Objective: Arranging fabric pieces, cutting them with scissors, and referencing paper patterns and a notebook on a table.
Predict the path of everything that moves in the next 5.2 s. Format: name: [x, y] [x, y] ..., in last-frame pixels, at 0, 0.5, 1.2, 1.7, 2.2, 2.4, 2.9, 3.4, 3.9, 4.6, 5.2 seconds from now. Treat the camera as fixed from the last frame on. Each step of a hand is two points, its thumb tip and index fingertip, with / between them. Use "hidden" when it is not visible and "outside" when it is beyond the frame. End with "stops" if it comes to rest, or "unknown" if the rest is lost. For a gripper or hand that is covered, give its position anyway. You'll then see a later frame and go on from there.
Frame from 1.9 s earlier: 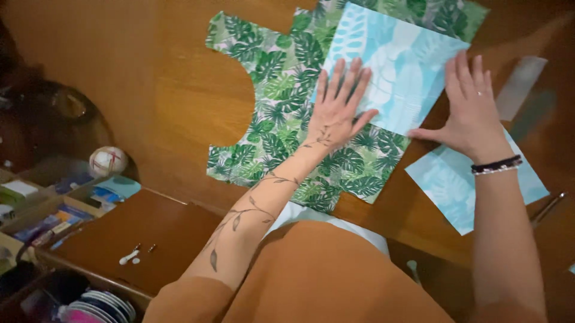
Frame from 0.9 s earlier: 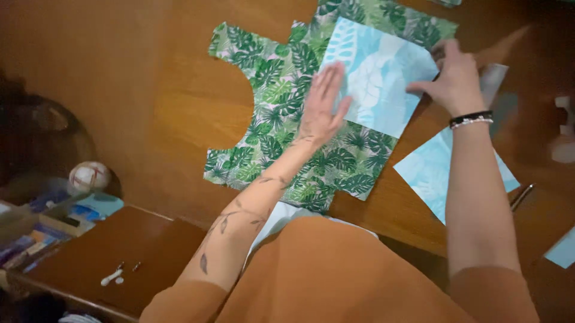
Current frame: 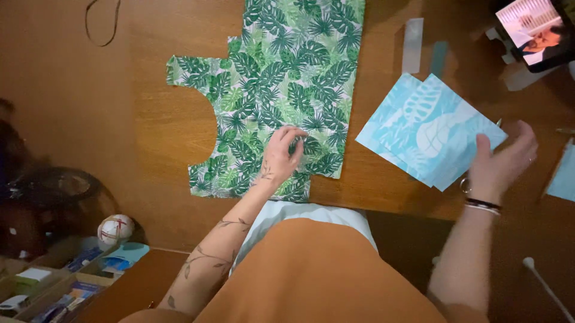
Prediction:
left hand: [300, 141]/[306, 135] [295, 162]/[297, 154] [287, 116]/[289, 85] [278, 139]/[282, 93] [254, 166]/[266, 128] [258, 164]/[268, 127] [269, 133]/[272, 94] [257, 161]/[270, 97] [255, 159]/[271, 103] [259, 151]/[262, 121] [258, 157]/[261, 130]
right hand: [481, 138]/[513, 126] [301, 114]/[310, 102] [325, 104]/[323, 103] [325, 124]/[324, 123] [323, 121]/[324, 121] [289, 125]/[290, 122] [324, 147]/[325, 144] [284, 147]/[282, 143] [264, 146]/[264, 147] [261, 149]/[265, 149] [268, 149]/[271, 147]

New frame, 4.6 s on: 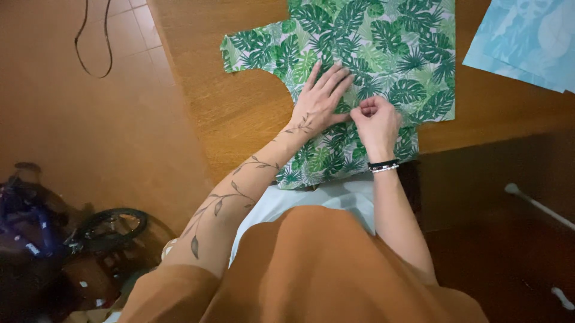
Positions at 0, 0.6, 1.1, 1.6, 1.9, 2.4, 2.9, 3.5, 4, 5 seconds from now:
left hand: [350, 115]/[353, 76] [354, 122]/[354, 88] [354, 122]/[352, 88] [353, 123]/[351, 93] [361, 116]/[352, 80] outside [364, 13]/outside outside outside outside
right hand: [356, 110]/[359, 109] [356, 111]/[358, 108] [356, 104]/[357, 103] [354, 97]/[370, 96] [372, 88]/[386, 84] [391, 35]/[390, 30] [414, 53]/[413, 51] outside outside outside

